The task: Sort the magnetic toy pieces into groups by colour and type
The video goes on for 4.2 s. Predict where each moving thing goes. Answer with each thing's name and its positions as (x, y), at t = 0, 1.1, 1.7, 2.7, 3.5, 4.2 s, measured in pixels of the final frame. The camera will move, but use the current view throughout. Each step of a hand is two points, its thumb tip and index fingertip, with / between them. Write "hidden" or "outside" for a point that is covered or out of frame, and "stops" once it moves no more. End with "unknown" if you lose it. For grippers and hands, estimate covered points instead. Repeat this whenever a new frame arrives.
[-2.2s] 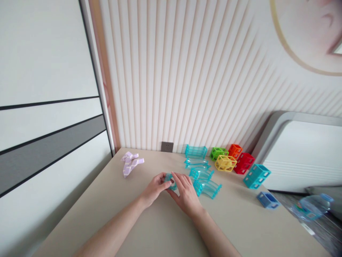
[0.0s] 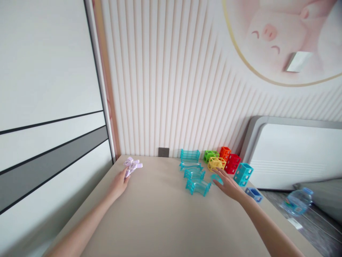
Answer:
lilac and white snake twist puzzle: (132, 166) (155, 170) (157, 169) (145, 175) (146, 175) (150, 175)
left hand: (129, 174)/(130, 168) (153, 177)/(154, 169) (148, 174)/(153, 176) (150, 179)/(152, 176) (143, 173)/(148, 173) (149, 173)/(151, 170)
right hand: (214, 179)/(212, 170) (157, 176)/(154, 171) (155, 184)/(152, 175) (153, 187)/(146, 184) (158, 178)/(157, 176) (159, 175)/(158, 177)

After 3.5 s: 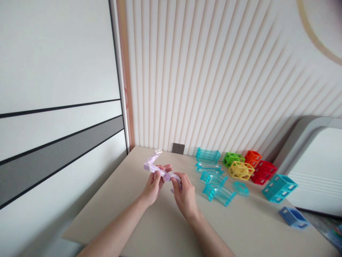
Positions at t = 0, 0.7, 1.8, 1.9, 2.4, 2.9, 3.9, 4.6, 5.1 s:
lilac and white snake twist puzzle: (161, 173) (166, 172) (161, 174) (161, 174) (162, 175) (168, 174) (166, 172) (163, 172) (164, 172)
left hand: (158, 170)/(164, 170) (164, 171)/(166, 167) (168, 176)/(168, 170) (169, 176)/(169, 170) (167, 177)/(170, 170) (167, 174)/(170, 173) (169, 175)/(170, 171) stops
right hand: (174, 178)/(173, 175) (175, 175)/(173, 176) (167, 183)/(171, 175) (169, 182)/(171, 176) (171, 182)/(171, 179) (174, 175)/(172, 184) (171, 177)/(170, 179) (170, 181)/(169, 182) (169, 182)/(169, 178)

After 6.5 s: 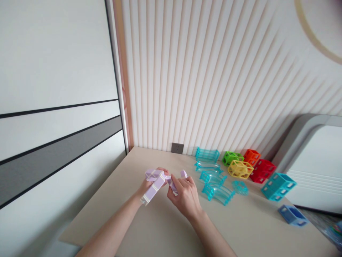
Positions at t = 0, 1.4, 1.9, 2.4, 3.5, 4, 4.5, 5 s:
lilac and white snake twist puzzle: (162, 178) (162, 178) (161, 177) (160, 173) (160, 175) (157, 175) (156, 181) (154, 179)
left hand: (168, 182)/(168, 175) (166, 180)/(168, 174) (164, 181)/(166, 175) (161, 174)/(162, 168) (166, 178)/(164, 175) (166, 181)/(164, 176) (166, 184)/(167, 179) (165, 180)/(167, 175)
right hand: (173, 185)/(170, 176) (176, 181)/(173, 178) (181, 174)/(176, 178) (180, 171)/(173, 170) (175, 177)/(170, 175) (172, 177)/(168, 179) (172, 175)/(169, 181) (173, 175)/(165, 184)

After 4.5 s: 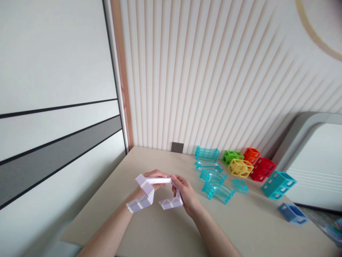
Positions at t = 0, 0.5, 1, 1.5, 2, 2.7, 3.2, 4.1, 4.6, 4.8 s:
lilac and white snake twist puzzle: (157, 181) (154, 179) (155, 177) (152, 172) (155, 171) (157, 171) (158, 169) (152, 167) stops
left hand: (166, 183)/(167, 179) (166, 180)/(168, 175) (165, 177)/(166, 174) (162, 171)/(163, 172) (164, 172)/(164, 175) (165, 176)/(165, 176) (164, 174)/(163, 171) (162, 170)/(157, 166) (164, 173)/(157, 167) (164, 173)/(157, 167)
right hand: (172, 175)/(169, 180) (173, 174)/(165, 183) (168, 179)/(166, 186) (171, 182)/(168, 173) (176, 181)/(167, 175) (165, 186)/(167, 175) (171, 180)/(171, 168) (169, 182)/(171, 169) (169, 181)/(167, 189) (176, 177)/(169, 189)

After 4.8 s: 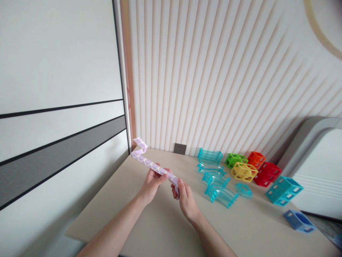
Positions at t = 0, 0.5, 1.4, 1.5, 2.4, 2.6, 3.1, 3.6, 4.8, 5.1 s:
lilac and white snake twist puzzle: (156, 168) (158, 170) (157, 169) (157, 168) (157, 170) (159, 177) (174, 194) (186, 187) (203, 168) (217, 170)
left hand: (167, 174)/(160, 167) (169, 177)/(163, 168) (169, 175)/(162, 171) (168, 174)/(160, 170) (162, 172)/(160, 165) (163, 172)/(163, 171) (176, 200)/(182, 200) (155, 163)/(166, 167) (168, 151)/(168, 147) (175, 141)/(174, 136)
right hand: (179, 178)/(171, 190) (183, 174)/(171, 187) (174, 180)/(166, 190) (170, 182)/(168, 191) (176, 182)/(167, 187) (180, 176)/(170, 178) (182, 172)/(177, 171) (183, 174)/(175, 170) (178, 160)/(181, 162) (184, 151)/(187, 154)

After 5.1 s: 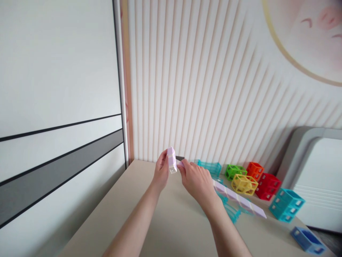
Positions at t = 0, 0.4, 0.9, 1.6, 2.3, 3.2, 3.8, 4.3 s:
lilac and white snake twist puzzle: (215, 185) (225, 190) (205, 161) (209, 169) (209, 176) (205, 178) (199, 175) (248, 190)
left hand: (171, 155)/(171, 150) (177, 160)/(178, 150) (191, 169)/(192, 152) (188, 168)/(191, 157) (197, 192)/(193, 180) (192, 176)/(189, 168) (190, 177)/(186, 177) (190, 187)/(182, 192)
right hand: (181, 165)/(184, 168) (193, 163)/(193, 161) (202, 162)/(197, 162) (203, 165)/(201, 164) (199, 177)/(197, 176) (195, 170)/(193, 170) (198, 179)/(200, 155) (204, 184)/(191, 168)

